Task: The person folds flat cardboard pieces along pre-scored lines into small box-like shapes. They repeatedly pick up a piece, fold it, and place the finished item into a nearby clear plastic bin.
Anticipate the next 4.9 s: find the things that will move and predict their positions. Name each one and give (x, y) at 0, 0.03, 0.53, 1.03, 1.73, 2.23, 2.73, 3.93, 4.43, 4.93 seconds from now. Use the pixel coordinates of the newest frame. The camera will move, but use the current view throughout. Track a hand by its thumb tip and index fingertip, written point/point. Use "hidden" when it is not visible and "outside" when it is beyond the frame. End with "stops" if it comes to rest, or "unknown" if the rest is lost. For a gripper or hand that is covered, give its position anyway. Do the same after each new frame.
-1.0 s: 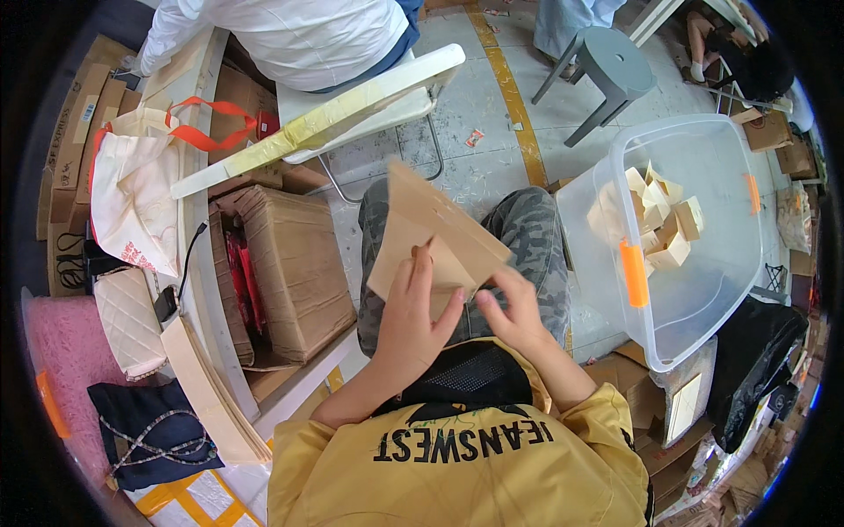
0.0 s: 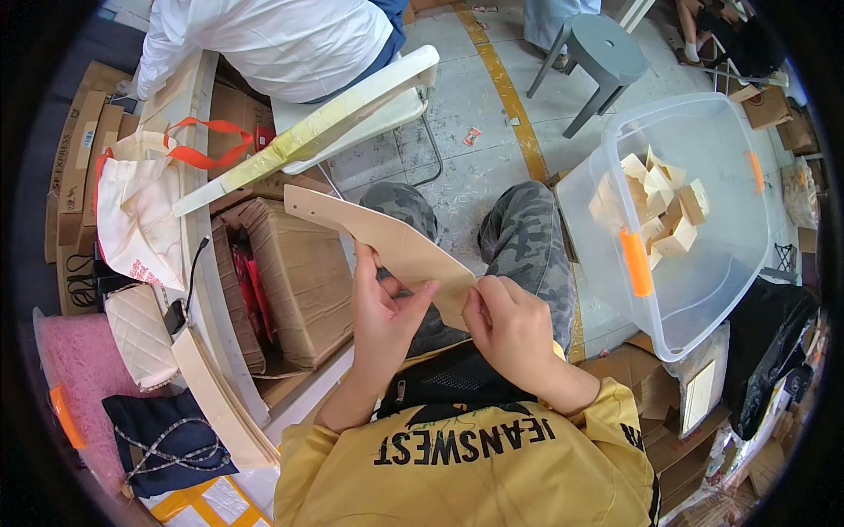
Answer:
tan pre-scored cardboard piece: (396, 248) (396, 248) (387, 226) (388, 210) (426, 238) (431, 253) (442, 263) (416, 251) (403, 256) (408, 274)
left hand: (434, 285)/(366, 224) (433, 284)/(366, 224) (427, 272)/(355, 215) (428, 270)/(383, 214) (476, 305)/(437, 252) (461, 305)/(456, 274) (476, 318)/(478, 281) (378, 287)/(379, 275) (427, 313)/(383, 252) (388, 281)/(393, 267)
right hand: (473, 293)/(487, 303) (474, 293)/(487, 302) (467, 253)/(481, 259) (459, 246)/(473, 254) (475, 319)/(444, 291) (503, 280)/(478, 269) (523, 276)/(504, 263) (443, 271)/(444, 256) (411, 318)/(425, 236) (431, 254)/(419, 237)

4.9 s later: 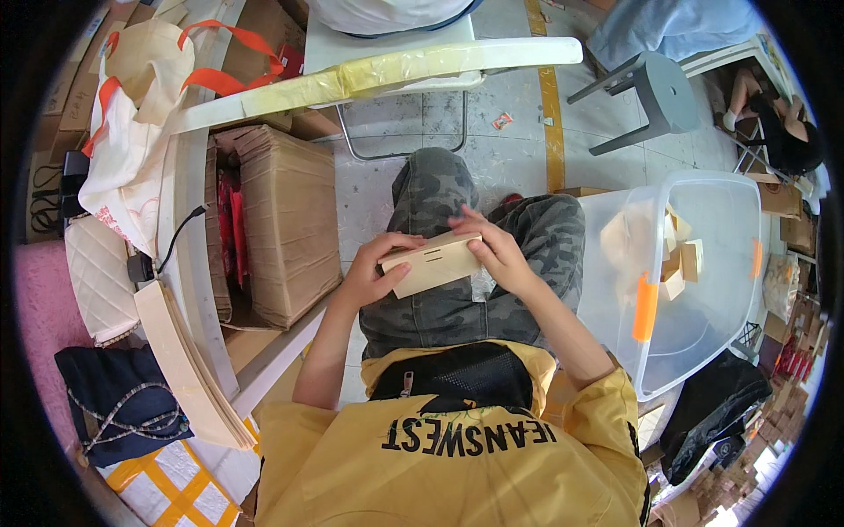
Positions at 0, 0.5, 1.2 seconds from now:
tan pre-scored cardboard piece: (433, 263) (432, 266) (466, 277)
left hand: (408, 266)/(417, 250) (398, 252)/(400, 253) (435, 251)/(431, 256)
right hand: (464, 249)/(455, 226) (465, 241)/(459, 243) (501, 258)/(495, 265)

